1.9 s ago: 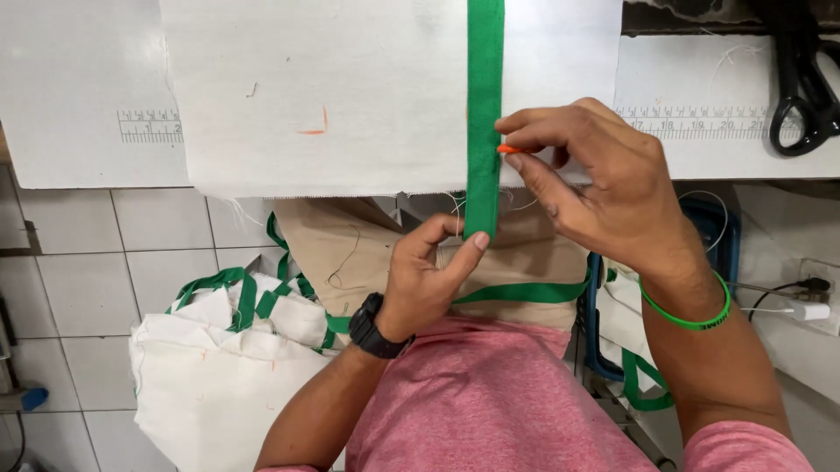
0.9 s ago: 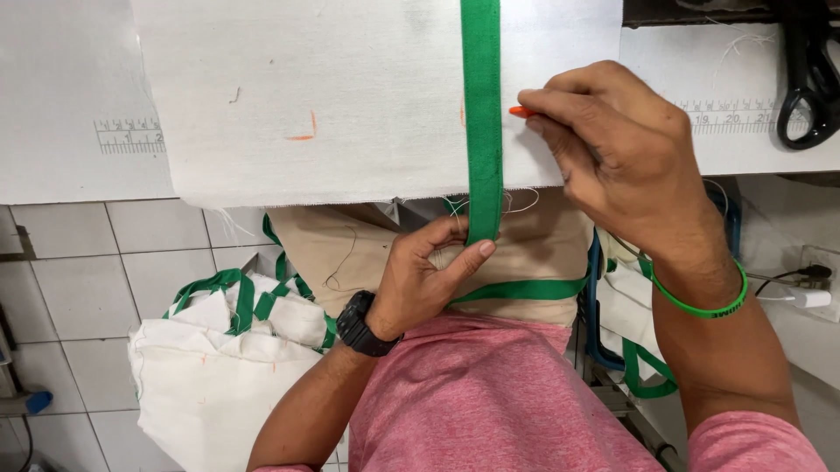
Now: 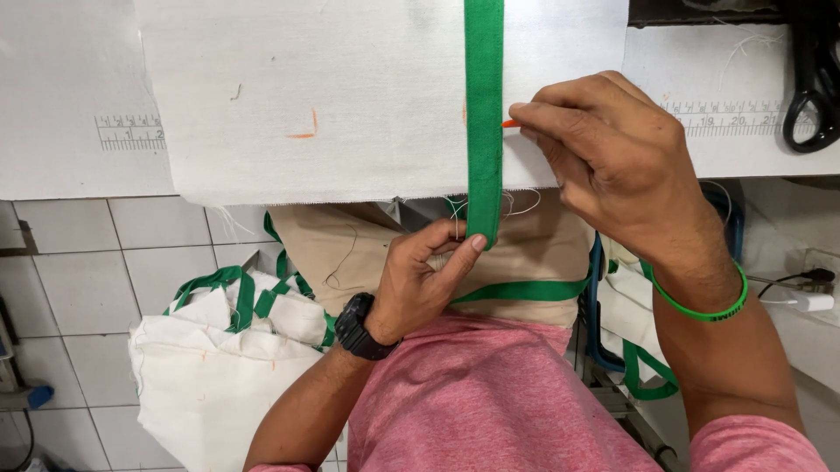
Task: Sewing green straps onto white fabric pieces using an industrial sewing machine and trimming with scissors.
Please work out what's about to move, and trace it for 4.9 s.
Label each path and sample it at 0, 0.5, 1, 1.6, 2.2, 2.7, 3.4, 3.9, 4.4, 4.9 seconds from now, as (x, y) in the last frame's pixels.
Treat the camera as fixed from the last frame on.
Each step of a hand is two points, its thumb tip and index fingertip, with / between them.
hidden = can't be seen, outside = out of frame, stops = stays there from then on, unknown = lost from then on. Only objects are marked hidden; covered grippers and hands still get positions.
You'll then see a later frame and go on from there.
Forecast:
white fabric piece: (371, 100) (371, 100) (315, 93) (305, 87) (296, 51) outside outside outside outside outside
green strap: (484, 115) (483, 117) (486, 108) (488, 104) (488, 70) (489, 10) outside (494, 51) (488, 43) (485, 11)
orange tailor's chalk: (512, 125) (509, 123) (509, 124) (733, 39) (692, 43) stops
left hand: (480, 243)/(481, 243) (478, 240)/(474, 244) (483, 142)/(483, 96) (487, 153)/(480, 103) (490, 147)/(477, 74) (492, 151)/(494, 40) (485, 53)/outside (490, 29)/(482, 22) (501, 67)/(475, 5) (493, 72)/(479, 2)
right hand: (537, 121)/(515, 109) (526, 117)/(511, 109) (531, 118)/(510, 114) (739, 40)/(740, 27) (494, 180)/(502, 144) (477, 208)/(500, 146) (474, 95)/(501, 38) (465, 234)/(484, 191) (473, 271)/(473, 233) (478, 139)/(496, 62)

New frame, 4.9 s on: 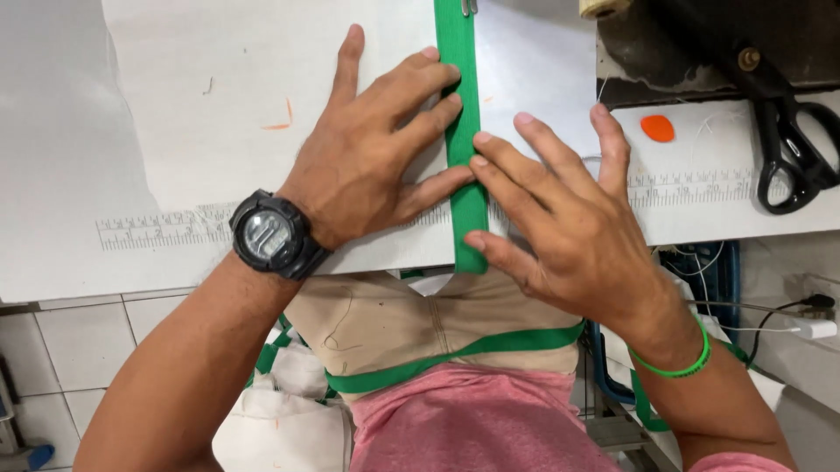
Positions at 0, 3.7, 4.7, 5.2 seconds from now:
white fabric piece: (308, 85) (239, 141) (280, 157) (276, 159)
green strap: (463, 118) outside (271, 42) (269, 45)
left hand: (475, 167)/(457, 108) (445, 84)/(411, 16) (489, 105)/(452, 29) (490, 101)/(452, 30)
right hand: (464, 235)/(477, 162) outside (517, 64)/(482, 30) (515, 64)/(483, 22)

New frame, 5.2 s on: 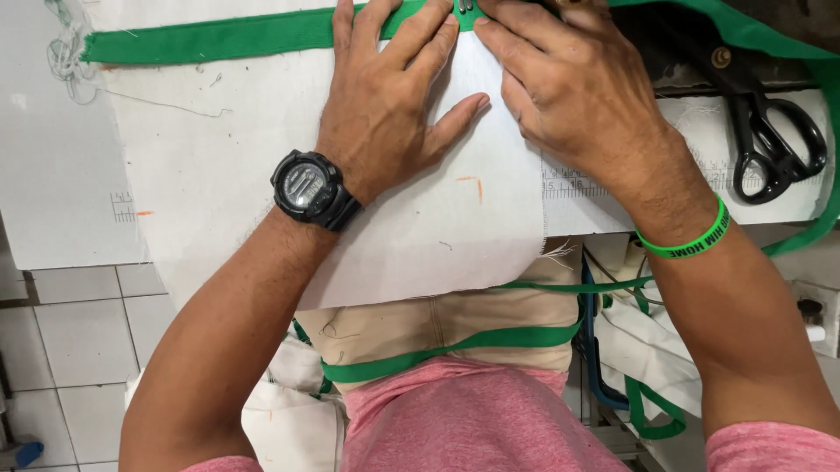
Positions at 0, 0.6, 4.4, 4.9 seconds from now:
white fabric piece: (289, 138) (284, 123) hidden (454, 146)
green strap: (289, 33) (284, 19) hidden (396, 77)
left hand: (487, 91)/(454, 25) (487, 73)/outside unknown
right hand: (510, 58)/(482, 19) (518, 54)/outside (745, 93)/(743, 36) (720, 138)/(709, 110)

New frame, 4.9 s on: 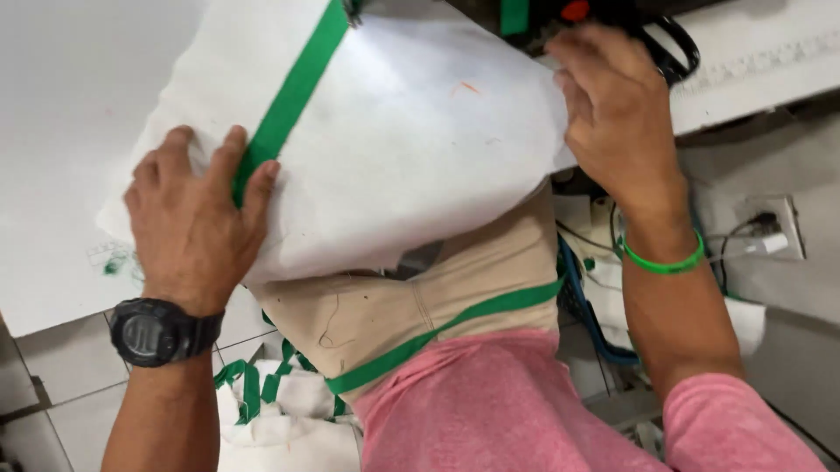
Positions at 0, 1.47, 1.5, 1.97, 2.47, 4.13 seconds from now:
white fabric piece: (361, 144) (351, 142) (346, 149) (356, 144) (404, 100) (419, 124)
green strap: (291, 98) (294, 103) (288, 109) (260, 159) (365, 161) (368, 175)
left hand: (273, 180)/(236, 136) (261, 167)/(270, 121) (259, 166)/(269, 120) (271, 83)/(288, 35) (365, 112)/(338, 64) (371, 126)/(344, 90)
right hand: (563, 78)/(544, 58) (591, 34)/outside (595, 37)/outside (455, 159)/(455, 97) (391, 215)/(378, 146) (408, 226)/(388, 195)

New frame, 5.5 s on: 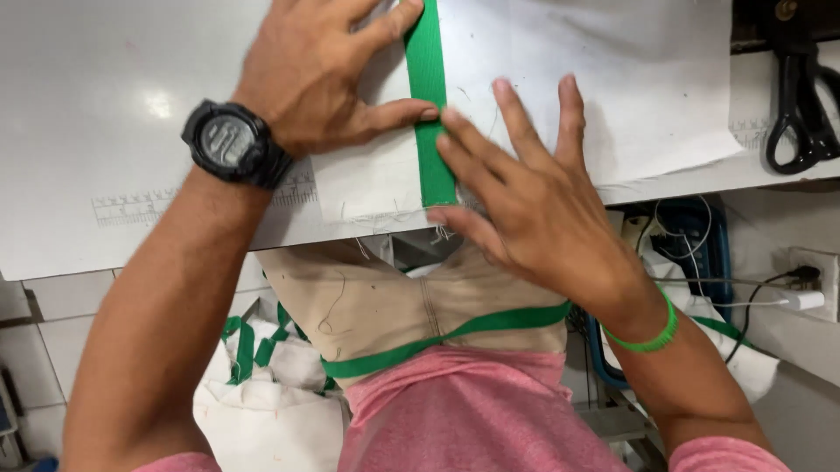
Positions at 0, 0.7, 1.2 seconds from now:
white fabric piece: (525, 72) (507, 120) (507, 120)
green strap: (428, 92) (425, 123) (425, 123)
left hand: (438, 113)/(418, 12) (467, 401)/(469, 357) (438, 257)/(423, 205)
right hand: (433, 225)/(438, 146) (521, 293)/(554, 253) (556, 227)/(534, 188)

